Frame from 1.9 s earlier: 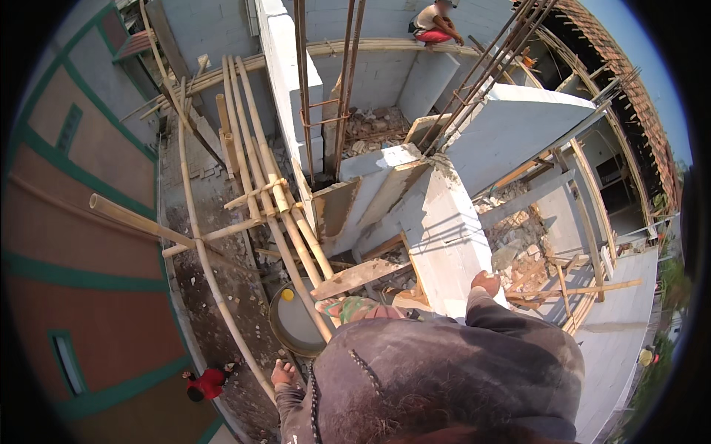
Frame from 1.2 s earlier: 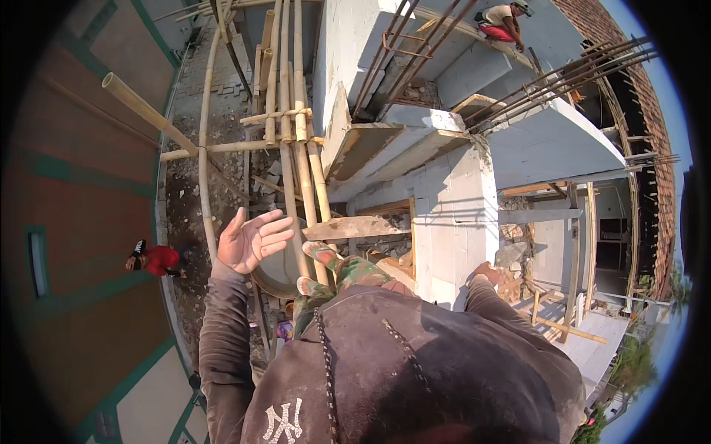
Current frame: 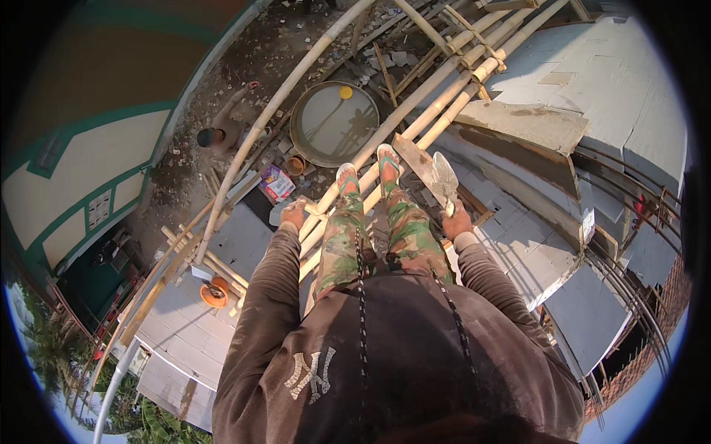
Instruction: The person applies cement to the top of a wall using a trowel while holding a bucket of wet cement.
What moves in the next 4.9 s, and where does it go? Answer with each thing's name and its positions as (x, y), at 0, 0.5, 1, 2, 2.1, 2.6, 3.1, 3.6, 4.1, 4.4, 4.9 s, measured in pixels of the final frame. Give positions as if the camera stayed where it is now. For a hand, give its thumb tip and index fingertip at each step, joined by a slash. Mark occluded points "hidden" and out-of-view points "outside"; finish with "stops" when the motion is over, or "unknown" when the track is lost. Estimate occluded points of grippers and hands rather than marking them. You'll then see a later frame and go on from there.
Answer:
metal trowel with pale handle: (444, 183) (447, 193) (437, 184) (478, 165) (481, 161) (484, 145) (485, 140) (495, 152) (499, 156) (502, 158) (479, 154)
orange bucket of wet cement: hidden hidden hidden (311, 108) (311, 108) (311, 108) (311, 108) (311, 108) (311, 108) (321, 115) (325, 116)
left hand: (306, 196)/(307, 197) (309, 179)/(307, 179) (305, 173)/(307, 178) (301, 148)/(303, 150) (301, 147)/(303, 148) (307, 140)/(309, 143) (317, 127)/(319, 131) (319, 120)/(317, 124) (322, 119)/(322, 122) (312, 113)/(314, 113) (295, 122)/(299, 123)
right hand: (446, 213)/(455, 203) (441, 220)/(453, 216) (430, 220)/(443, 214) (464, 196)/(475, 194) (467, 191)/(477, 190) (468, 177)/(479, 176) (466, 171)/(476, 170) (470, 178)/(480, 177) (472, 182)/(481, 179) (474, 185)/(482, 181) (461, 183)/(469, 181)

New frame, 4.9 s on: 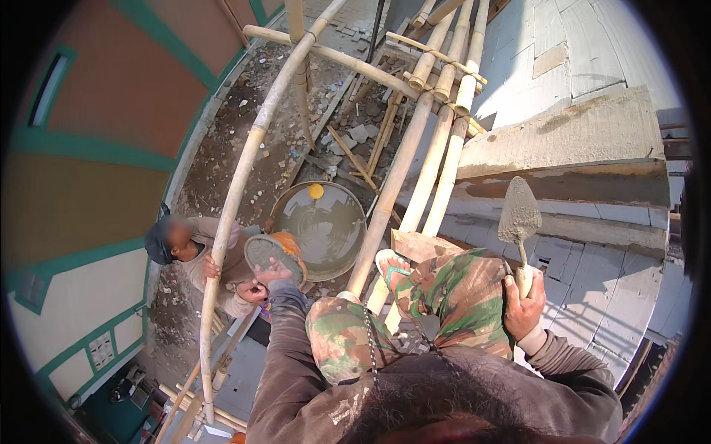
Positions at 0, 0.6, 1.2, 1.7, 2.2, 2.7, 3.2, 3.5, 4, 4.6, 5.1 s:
metal trowel with pale handle: (520, 222) (458, 252) hidden hidden hidden hidden hidden hidden hidden hidden hidden
orange bucket of wet cement: (276, 261) (414, 327) hidden hidden hidden hidden hidden hidden hidden hidden hidden
left hand: (255, 267)/(261, 265) (352, 302)/(357, 295) unknown
right hand: (513, 281)/(522, 270) (465, 351)/(465, 336) unknown

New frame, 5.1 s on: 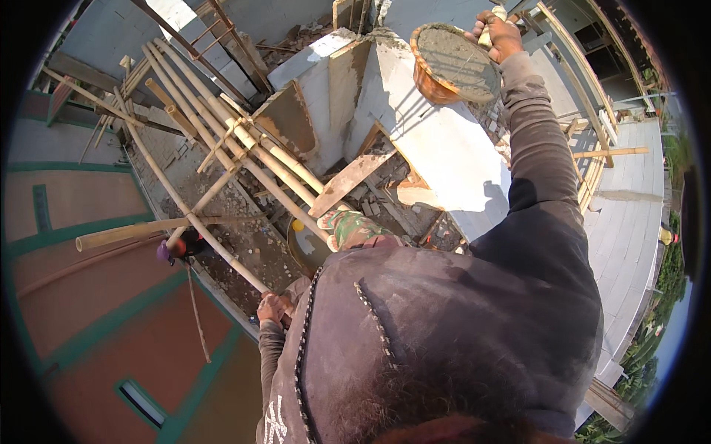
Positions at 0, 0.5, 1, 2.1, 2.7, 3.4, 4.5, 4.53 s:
metal trowel with pale handle: (497, 16) (419, 5) (477, 22) (500, 77) (491, 86) (475, 87) (443, 8) (456, 15)
orange bucket of wet cement: (453, 64) (436, 68) (441, 64) (456, 64) (454, 63) (452, 71) stops
left hand: (269, 294)/(274, 293) (292, 309)/(291, 307) (288, 308)/(291, 304) (396, 98)/(384, 101) (420, 72)/(415, 81) (414, 81)/(408, 89) (422, 80)/(416, 87) (422, 78)/(418, 86)
right hand: (480, 10)/(477, 13) outside/(417, 1) (461, 34)/(469, 34) (517, 99)/(521, 95) (507, 98)/(509, 96) (495, 97)/(489, 104) (481, 23)/(472, 25) (493, 34)/(485, 33)

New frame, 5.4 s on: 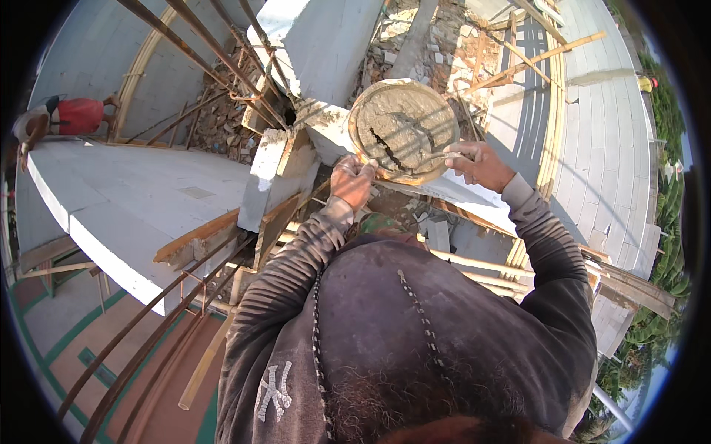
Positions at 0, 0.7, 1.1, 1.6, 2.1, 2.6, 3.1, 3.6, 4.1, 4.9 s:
metal trowel with pale handle: (417, 150) (311, 114) (331, 110) (303, 111) (317, 129) (302, 126) (458, 109) (426, 135) (375, 106) (456, 115)
left hand: (371, 162)/(375, 167) (379, 163)/(375, 169) (376, 161)/(377, 169) (378, 162)/(376, 167) (367, 194)/(362, 193) (373, 180)/(368, 173) (374, 160)/(363, 156) (370, 160)/(364, 159) (377, 161)/(373, 162) (376, 161)/(366, 159)
right hand: (451, 163)/(445, 157) (327, 100)/(335, 101) (384, 110)/(363, 100) (334, 122)/(323, 112) (291, 164)/(292, 164) (293, 158)/(298, 159) (471, 132)/(474, 118) (441, 142)/(437, 138) (433, 120)/(426, 111) (476, 139)/(477, 127)

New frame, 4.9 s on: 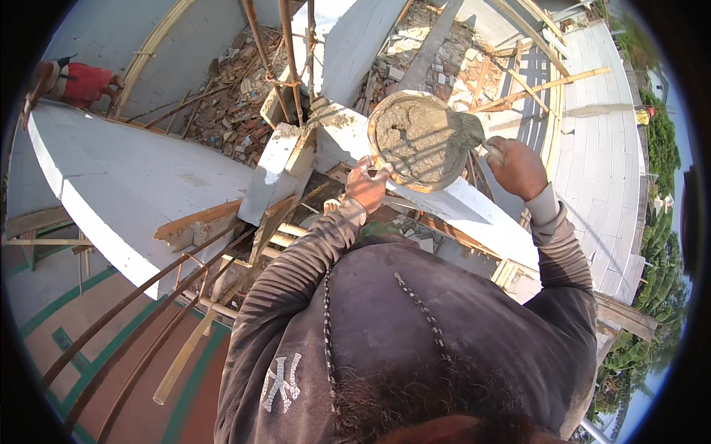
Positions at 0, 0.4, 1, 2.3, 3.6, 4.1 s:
metal trowel with pale handle: (471, 133) (431, 159) (440, 151) (321, 121) (456, 145) (424, 158)
left hand: (389, 168)/(377, 165) (390, 167)/(380, 163) (384, 168)/(370, 163) (380, 187)/(378, 181) (388, 167)/(373, 161) (389, 168)/(375, 162)
right hand: (487, 157)/(489, 147) (442, 168)/(443, 157) (468, 166)/(465, 167) (329, 161)/(329, 156) (464, 161)/(457, 147) (436, 169)/(437, 160)

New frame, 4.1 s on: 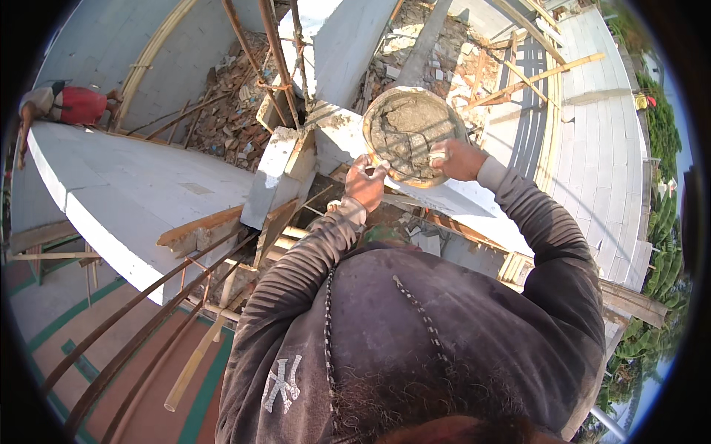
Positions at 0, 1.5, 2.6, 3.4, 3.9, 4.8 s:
metal trowel with pale handle: (422, 152) (433, 109) (422, 126) (399, 102) (429, 134) (436, 154)
right hand: (435, 163)/(436, 154) (473, 123)/(466, 112) (468, 135)/(465, 135) (462, 112)/(452, 105) (451, 148)/(443, 137) (457, 162)/(455, 162)

